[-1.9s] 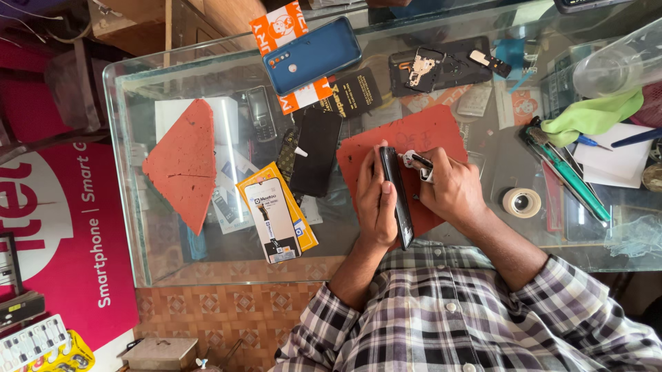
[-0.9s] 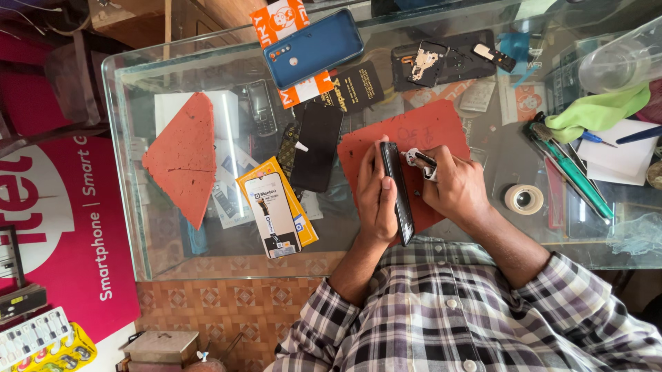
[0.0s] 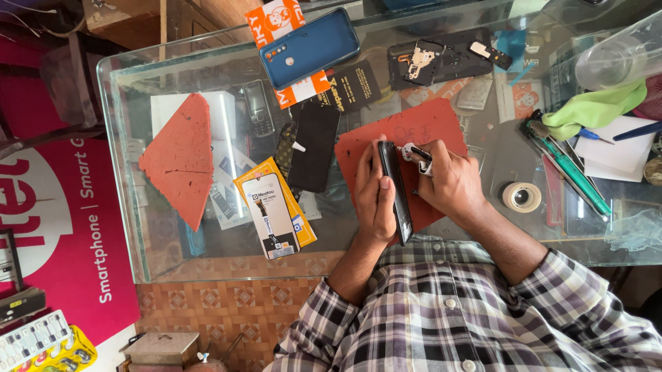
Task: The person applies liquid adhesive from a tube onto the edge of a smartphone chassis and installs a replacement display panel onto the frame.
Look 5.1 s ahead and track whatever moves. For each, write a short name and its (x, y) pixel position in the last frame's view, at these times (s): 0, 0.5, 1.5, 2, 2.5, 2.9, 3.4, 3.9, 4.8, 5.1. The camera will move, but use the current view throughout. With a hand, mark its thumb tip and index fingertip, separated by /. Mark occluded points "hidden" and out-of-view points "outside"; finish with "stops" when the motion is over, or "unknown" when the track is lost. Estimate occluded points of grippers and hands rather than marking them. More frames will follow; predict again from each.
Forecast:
black and white adhesive tube: (418, 156) (418, 159) (423, 152) (453, 136) (495, 61) (465, 11) outside outside (452, 138) (432, 149)
right hand: (427, 169)/(425, 149) (431, 174)/(425, 151) (421, 153)/(431, 150) (453, 138)/(465, 135) (503, 65)/(519, 57) (461, 12)/(481, 1) outside outside (440, 144)/(444, 134) (426, 149)/(437, 148)

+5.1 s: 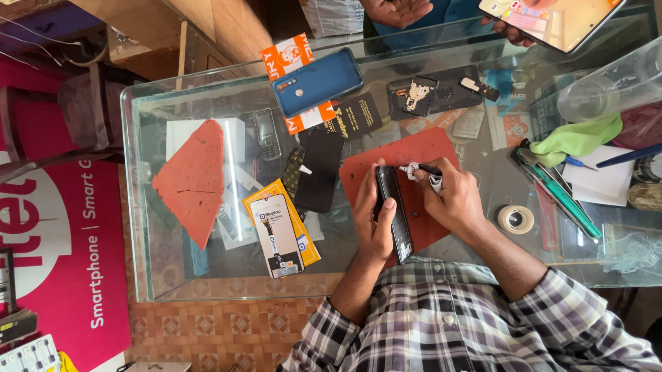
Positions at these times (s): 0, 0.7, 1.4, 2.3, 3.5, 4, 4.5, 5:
black smartphone chassis: (394, 213) (382, 216) (376, 220) stops
black and white adhesive tube: (425, 174) (465, 168) (462, 183) (471, 189) (456, 211) (450, 217) (435, 211) (440, 229)
left hand: (388, 200)/(376, 165) (374, 196)/(356, 176) (420, 187)/(417, 180) (437, 111)/(431, 95) (434, 240)/(429, 214) (434, 236)/(427, 206) (413, 223)/(413, 204) (424, 224)/(431, 209)
right hand: (419, 174)/(429, 173) (459, 165)/(457, 174) (456, 179)/(451, 188) (462, 185)/(459, 192) (451, 208)/(441, 210) (447, 215)/(435, 206) (452, 212)/(440, 204) (450, 208)/(441, 195)

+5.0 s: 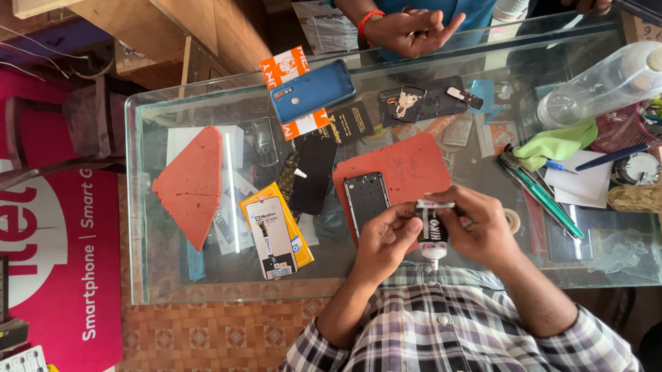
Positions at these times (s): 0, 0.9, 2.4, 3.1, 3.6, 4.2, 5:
black smartphone chassis: (369, 212) (369, 212) (369, 212) (379, 223) (388, 215) stops
black and white adhesive tube: (433, 228) (422, 232) (433, 201) (422, 195) (416, 182) (409, 181) (409, 182)
left hand: (418, 223)/(424, 210) (413, 215)/(416, 212) (362, 199)/(337, 185) (381, 212)/(364, 184) (384, 209)/(369, 172) stops
right hand: (443, 209)/(433, 196) (428, 224)/(421, 209) (438, 203)/(428, 195) (419, 197)/(418, 196) (412, 184)/(418, 177) (407, 184)/(413, 177) (407, 185)/(412, 179)

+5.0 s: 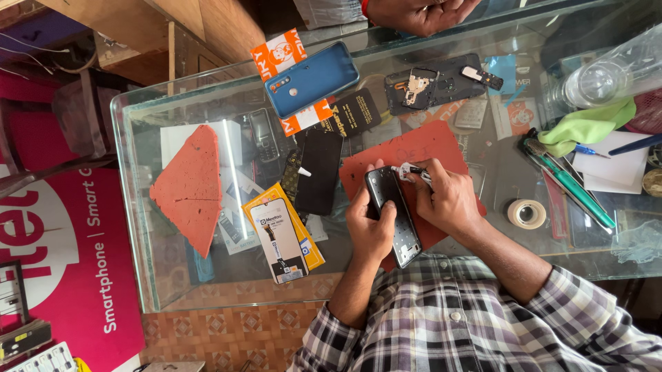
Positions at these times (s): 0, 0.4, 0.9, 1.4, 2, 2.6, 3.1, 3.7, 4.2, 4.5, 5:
black smartphone chassis: (393, 216) (393, 216) (393, 216) (387, 215) (379, 209) stops
black and white adhesive tube: (415, 173) (415, 173) (415, 173) (448, 175) (423, 229) (422, 247) (313, 217) (287, 172) (293, 174) (393, 245) (428, 282)
small white tube cap: (304, 172) (304, 172) (304, 172) (304, 172) (304, 172) (304, 172) (304, 172) (292, 154) (298, 162) (428, 248) (450, 274)
left hand: (388, 204)/(374, 165) (389, 204)/(374, 165) (388, 204)/(373, 166) (377, 199)/(365, 184) (452, 234)/(452, 215) (460, 237)/(436, 249) (328, 194)/(314, 211) (302, 162)/(283, 165) (303, 168)/(294, 164) (422, 251)/(426, 248) (445, 283)/(426, 275)
right hand: (413, 176)/(418, 170) (413, 176)/(420, 170) (414, 176)/(420, 169) (447, 180)/(446, 175) (439, 230)/(419, 230) (615, 196)/(620, 188) (540, 191)/(543, 188) (511, 204)/(509, 198) (472, 224)/(468, 206) (432, 256)/(426, 235) (483, 311)/(491, 300)

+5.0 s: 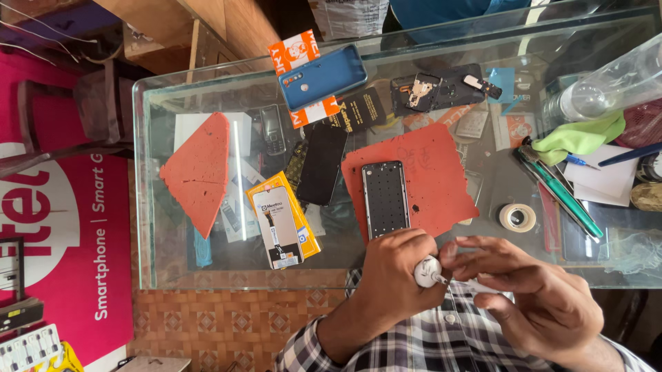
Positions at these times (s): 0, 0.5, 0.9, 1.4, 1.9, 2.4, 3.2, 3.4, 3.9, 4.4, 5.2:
black and white adhesive tube: (427, 272) (432, 277) (431, 276) (429, 272) (434, 263) (433, 255) (435, 246) (436, 249) (413, 241) (419, 219) (463, 223)
small white tube cap: (449, 262) (479, 295) (480, 295) (471, 285) hidden hidden hidden hidden hidden hidden hidden
left hand: (443, 274)/(426, 264) (444, 277)/(426, 265) (445, 273)/(427, 262) (441, 263)/(423, 258) (438, 260)/(430, 250) (435, 253)/(429, 241) (435, 246)/(428, 234) (434, 251)/(430, 238) (427, 223)/(409, 235) (437, 207)/(445, 217) (447, 219)/(448, 186)
right hand: (479, 295)/(487, 284) (478, 300)/(487, 297) (475, 300)/(485, 290) (463, 289)/(480, 277) (468, 271)/(461, 262) (454, 269)/(450, 256) (453, 256)/(454, 251) (454, 260)/(455, 253) (590, 215)/(594, 196) (542, 192)/(543, 177) (479, 209)/(472, 191)

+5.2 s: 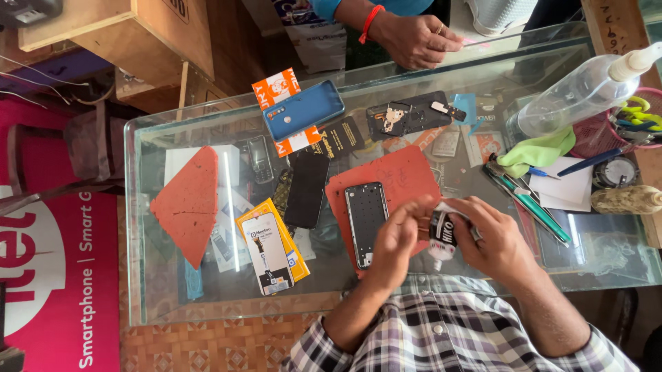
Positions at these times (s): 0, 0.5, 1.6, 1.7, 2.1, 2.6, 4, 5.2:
black smartphone chassis: (368, 224) (368, 224) (368, 224) (368, 230) (375, 229) (385, 220) stops
black and white adhesive tube: (444, 232) (426, 235) (418, 212) (413, 212) (416, 205) (408, 187) (406, 190) (408, 195)
left hand: (427, 229)/(427, 200) (423, 216)/(426, 209) (348, 212)/(327, 202) (352, 214)/(332, 202) (378, 212)/(367, 209) (380, 204)/(375, 179) stops
right hand: (457, 219)/(449, 202) (440, 233)/(430, 222) (421, 213)/(411, 208) (416, 211)/(407, 203) (418, 204)/(408, 200) (405, 190)/(411, 181) (411, 195)/(412, 184) (416, 203)/(413, 191)

